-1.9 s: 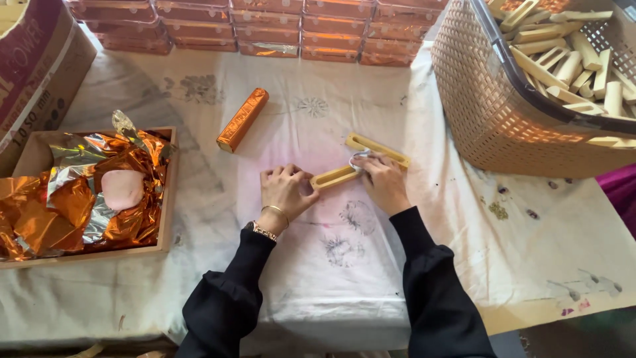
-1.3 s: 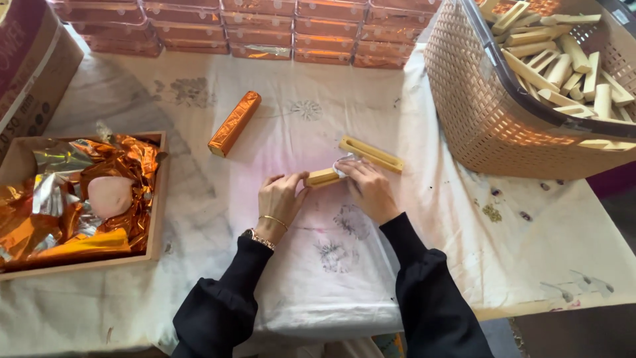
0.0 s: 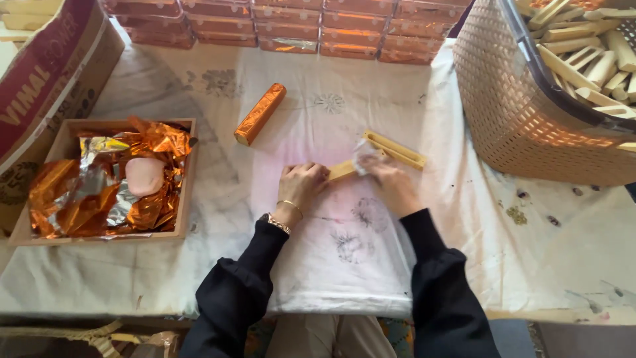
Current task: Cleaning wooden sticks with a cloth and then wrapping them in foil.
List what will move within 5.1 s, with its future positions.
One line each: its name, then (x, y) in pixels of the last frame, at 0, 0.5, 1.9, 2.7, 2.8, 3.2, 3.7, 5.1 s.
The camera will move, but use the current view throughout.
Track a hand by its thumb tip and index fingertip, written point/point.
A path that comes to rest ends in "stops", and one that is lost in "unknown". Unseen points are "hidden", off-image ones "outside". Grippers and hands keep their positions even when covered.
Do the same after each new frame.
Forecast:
slotted wooden stick: (351, 167) (352, 168) (359, 169) (365, 166) (359, 167) (359, 166) (349, 167) (343, 166)
small white cloth: (365, 157) (375, 154) (371, 155) (339, 174) (357, 164) (350, 162) (362, 154) (375, 172)
left hand: (330, 182)/(325, 176) (333, 181)/(326, 170) (334, 189)/(331, 154) (330, 186)/(330, 158) (332, 187)/(331, 159) (326, 181)/(327, 147) (313, 182)/(328, 159) (323, 184)/(334, 160)
right hand: (370, 178)/(359, 163) (380, 174)/(370, 158) (382, 173)/(367, 153) (348, 185)/(340, 173) (366, 177)/(354, 164) (361, 180)/(345, 166) (369, 167)/(360, 153) (341, 228)/(279, 226)

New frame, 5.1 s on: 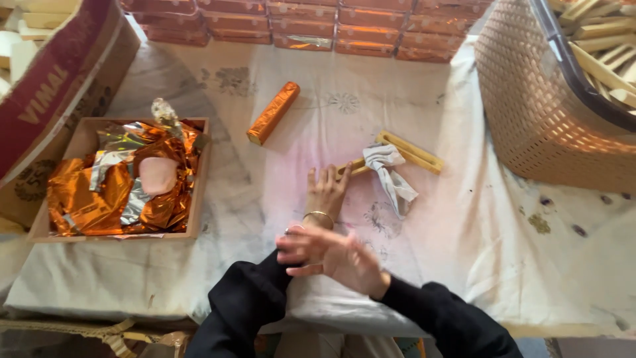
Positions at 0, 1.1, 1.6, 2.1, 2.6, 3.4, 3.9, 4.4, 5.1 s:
slotted wooden stick: (357, 167) (371, 164) (369, 165) (372, 165) (369, 165) (360, 170) (362, 169) stops
small white cloth: (390, 174) (352, 166) (359, 163) (348, 166) (355, 164) (373, 162) (377, 155) (382, 157) (369, 159)
left hand: (336, 185)/(347, 160) (336, 185)/(337, 168) (338, 185)/(338, 156) (337, 184)/(340, 158) (337, 184)/(338, 158) (337, 185)/(337, 158) (338, 182)/(335, 166) (339, 186)/(339, 169) (335, 178)/(340, 170)
right hand: (356, 234)/(292, 230) (359, 183)/(353, 172) (367, 181)/(360, 163) (363, 187)/(355, 168) (364, 184)/(358, 170) (372, 178)/(373, 154) (384, 171)/(380, 151) (393, 171)/(382, 157) (377, 171)/(371, 161)

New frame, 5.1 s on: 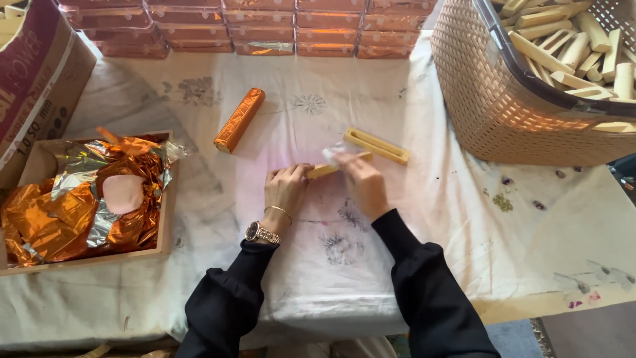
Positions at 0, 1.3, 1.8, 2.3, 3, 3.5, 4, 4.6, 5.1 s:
slotted wooden stick: (336, 166) (338, 167) (339, 169) (349, 165) (342, 167) (341, 166) (339, 168) (332, 171) (337, 167)
slotted wooden stick: (376, 146) (376, 146) (376, 146) (376, 146) (376, 146) (376, 146) (377, 140) (333, 163) (339, 159)
small white cloth: (336, 154) (322, 162) (322, 156) (323, 170) (403, 89) (424, 115) stops
left hand: (306, 177)/(310, 167) (307, 176)/(309, 167) (308, 177)/(308, 170) (312, 183)/(313, 165) (311, 183)/(310, 157) (310, 183)/(309, 154) (307, 180)/(305, 149) (308, 181)/(308, 158) (307, 178)/(306, 156)
right hand: (346, 166)/(339, 156) (334, 173)/(321, 165) (335, 174)/(323, 164) (328, 180)/(321, 171) (405, 91)/(400, 80) (371, 66)/(363, 65) (377, 151)/(370, 130) (342, 178)/(346, 152) (358, 171)/(358, 148)

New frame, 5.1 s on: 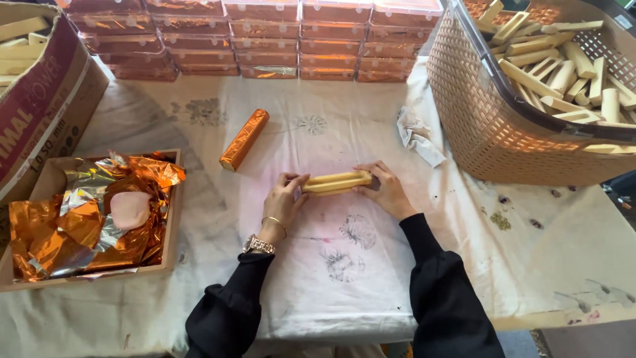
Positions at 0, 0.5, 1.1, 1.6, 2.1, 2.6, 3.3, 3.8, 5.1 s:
left hand: (306, 196)/(306, 176) (309, 185)/(304, 174) (308, 196)/(304, 177) (304, 196)/(302, 173) (299, 193)/(299, 173) (299, 195)/(292, 163) (299, 195)/(287, 160) (306, 207)/(275, 172) (300, 304)/(303, 266)
right hand: (355, 190)/(356, 168) (364, 172)/(363, 163) (361, 180)/(364, 161) (364, 188)/(362, 167) (360, 187)/(359, 167) (361, 190)/(359, 169) (364, 190)/(362, 168) (369, 182)/(371, 157) (356, 186)/(367, 154)

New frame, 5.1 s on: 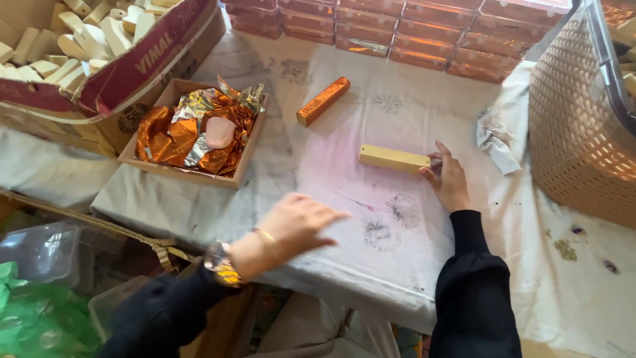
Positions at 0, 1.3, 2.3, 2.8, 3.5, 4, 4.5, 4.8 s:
pale pink stone: (220, 132) hidden (192, 111) (186, 108) (225, 129) (229, 134) stops
orange and silver foil sheet: hidden hidden (226, 121) (222, 104) (297, 92) (404, 146) (437, 149) (430, 146)
left hand: (335, 245)/(346, 214) (229, 136)/(223, 120) (209, 113)/(181, 101) (205, 110)/(177, 97) (233, 138)/(219, 115) (221, 112)/(209, 104) (344, 109)/(341, 101) (409, 155)/(407, 136)
right hand: (417, 170)/(438, 141) (207, 126)/(204, 99) (224, 149)/(223, 143) (220, 119)/(221, 112) (319, 99)/(316, 95) (420, 142)/(417, 133) (456, 149)/(452, 142) (432, 151)/(434, 148)

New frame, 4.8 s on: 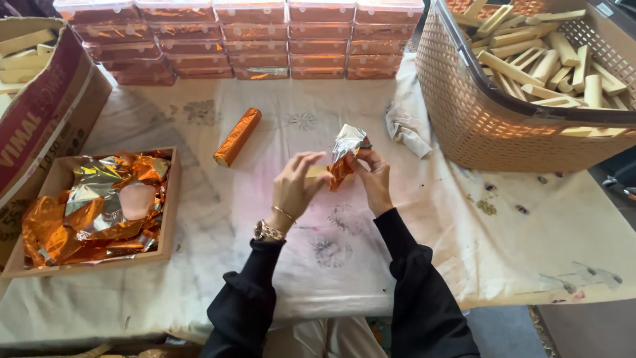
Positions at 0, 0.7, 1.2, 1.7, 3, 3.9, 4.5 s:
orange and silver foil sheet: (347, 154) (341, 158) (338, 163) (322, 160) (324, 143) (325, 153) (328, 158)
left hand: (327, 172)/(320, 154) (315, 172)/(312, 168) (316, 170)/(315, 162) (309, 165)/(302, 156) (310, 179)/(299, 142) (299, 169)/(290, 142) (342, 203)/(338, 168)
right hand: (350, 158)/(351, 155) (343, 163)/(339, 154) (343, 167)/(341, 153) (345, 164)/(349, 155) (341, 174)/(344, 137) (339, 180)/(352, 133) (336, 180)/(352, 135)

